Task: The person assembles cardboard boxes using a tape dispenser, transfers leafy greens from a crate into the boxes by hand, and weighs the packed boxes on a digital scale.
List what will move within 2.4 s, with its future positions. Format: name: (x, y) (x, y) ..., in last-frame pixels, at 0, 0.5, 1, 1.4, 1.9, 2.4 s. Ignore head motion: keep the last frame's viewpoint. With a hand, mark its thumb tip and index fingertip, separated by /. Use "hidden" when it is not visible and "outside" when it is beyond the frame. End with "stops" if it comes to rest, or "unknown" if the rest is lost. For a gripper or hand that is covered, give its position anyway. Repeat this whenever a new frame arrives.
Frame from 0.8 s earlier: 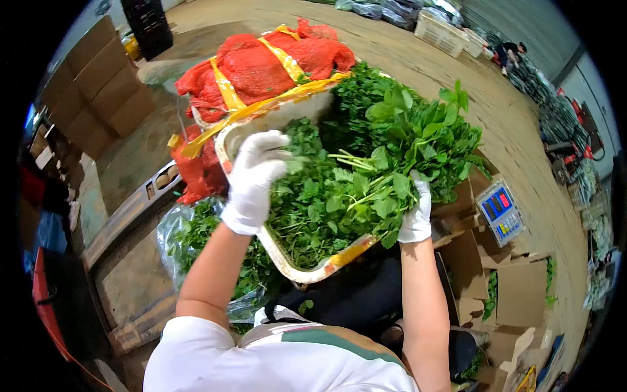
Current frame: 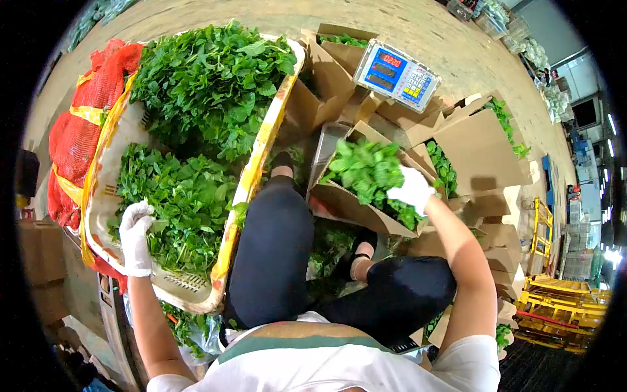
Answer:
bunch of leafy greens: (365, 170) (335, 187) stops
bunch of leafy greens: (186, 204) (186, 204) (184, 203) (162, 195) (144, 213) (178, 190)
left hand: (147, 220)/(144, 205) (172, 232)/(160, 217) (198, 223)/(188, 213) (160, 230)/(150, 216) (114, 234)/(120, 226) (142, 223)/(158, 210)
right hand: (390, 191)/(392, 171) (373, 193)/(377, 165) (366, 210)/(365, 181) (363, 206)/(362, 183) (185, 242)/(186, 223) (162, 234)/(167, 232)

